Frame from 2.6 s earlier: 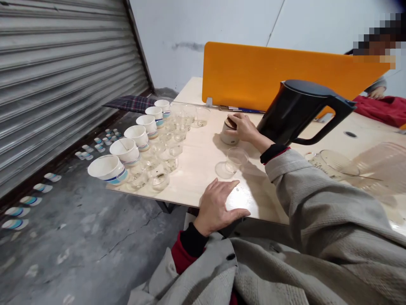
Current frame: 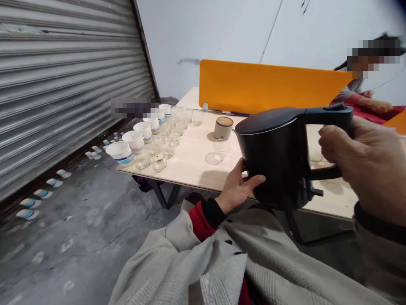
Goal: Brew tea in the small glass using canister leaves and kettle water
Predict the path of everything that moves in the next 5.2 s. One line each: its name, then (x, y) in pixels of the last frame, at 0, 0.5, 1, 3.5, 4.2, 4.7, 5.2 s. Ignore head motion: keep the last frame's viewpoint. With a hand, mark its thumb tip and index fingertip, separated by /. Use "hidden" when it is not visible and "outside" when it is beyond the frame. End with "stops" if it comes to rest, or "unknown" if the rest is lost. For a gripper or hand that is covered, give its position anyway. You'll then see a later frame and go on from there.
black electric kettle: (275, 158) (271, 160) (271, 160) (273, 154) (266, 116) stops
left hand: (268, 175)/(257, 161) (260, 168)/(254, 163) (255, 167)/(252, 164) (263, 167)/(255, 158) (210, 162)/(208, 156) stops
right hand: (316, 130)/(329, 143) (292, 106)/(299, 126) unknown

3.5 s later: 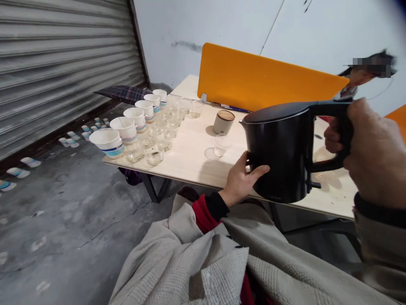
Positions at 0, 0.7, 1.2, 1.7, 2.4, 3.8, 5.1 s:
black electric kettle: (279, 153) (269, 114) (269, 114) (268, 113) (273, 112) stops
left hand: (270, 166)/(260, 156) (211, 158)/(208, 151) (213, 160)/(211, 154) (211, 160)/(209, 153) (226, 154)/(218, 134) (228, 160)/(223, 147) (210, 162)/(207, 150)
right hand: (352, 97)/(350, 121) (320, 95)/(310, 104) unknown

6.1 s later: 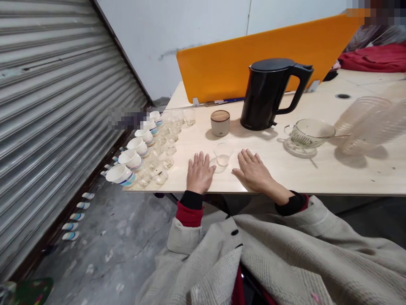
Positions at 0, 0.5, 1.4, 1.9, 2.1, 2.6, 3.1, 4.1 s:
thin gold spoon: (332, 136) (332, 136) (332, 136) (332, 136) (332, 136) (327, 136) (337, 127) (228, 154)
right hand: (233, 169)/(237, 155) (233, 169)/(239, 155) (233, 169)/(239, 154) (234, 168)/(238, 154) (265, 155)/(269, 143) (335, 133)/(338, 131) (374, 132)/(363, 131) (232, 149)/(229, 152)

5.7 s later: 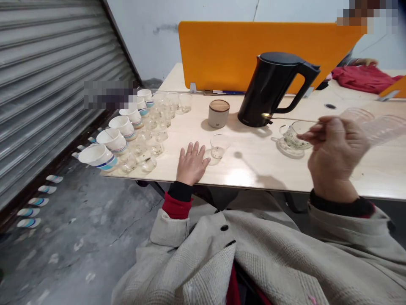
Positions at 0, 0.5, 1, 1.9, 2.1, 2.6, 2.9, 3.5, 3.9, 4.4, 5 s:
thin gold spoon: (287, 119) (317, 137) (323, 141) stops
left hand: (208, 159)/(204, 147) (208, 158)/(203, 146) (208, 158)/(204, 146) (211, 158)/(211, 146) (211, 159)/(212, 147) (210, 158)/(206, 147) (210, 158)/(206, 146) unknown
right hand: (328, 121)/(320, 122) (331, 135)/(320, 135) (303, 151)/(310, 141) (226, 158)/(228, 144) (226, 158)/(226, 144) (228, 159)/(235, 146) stops

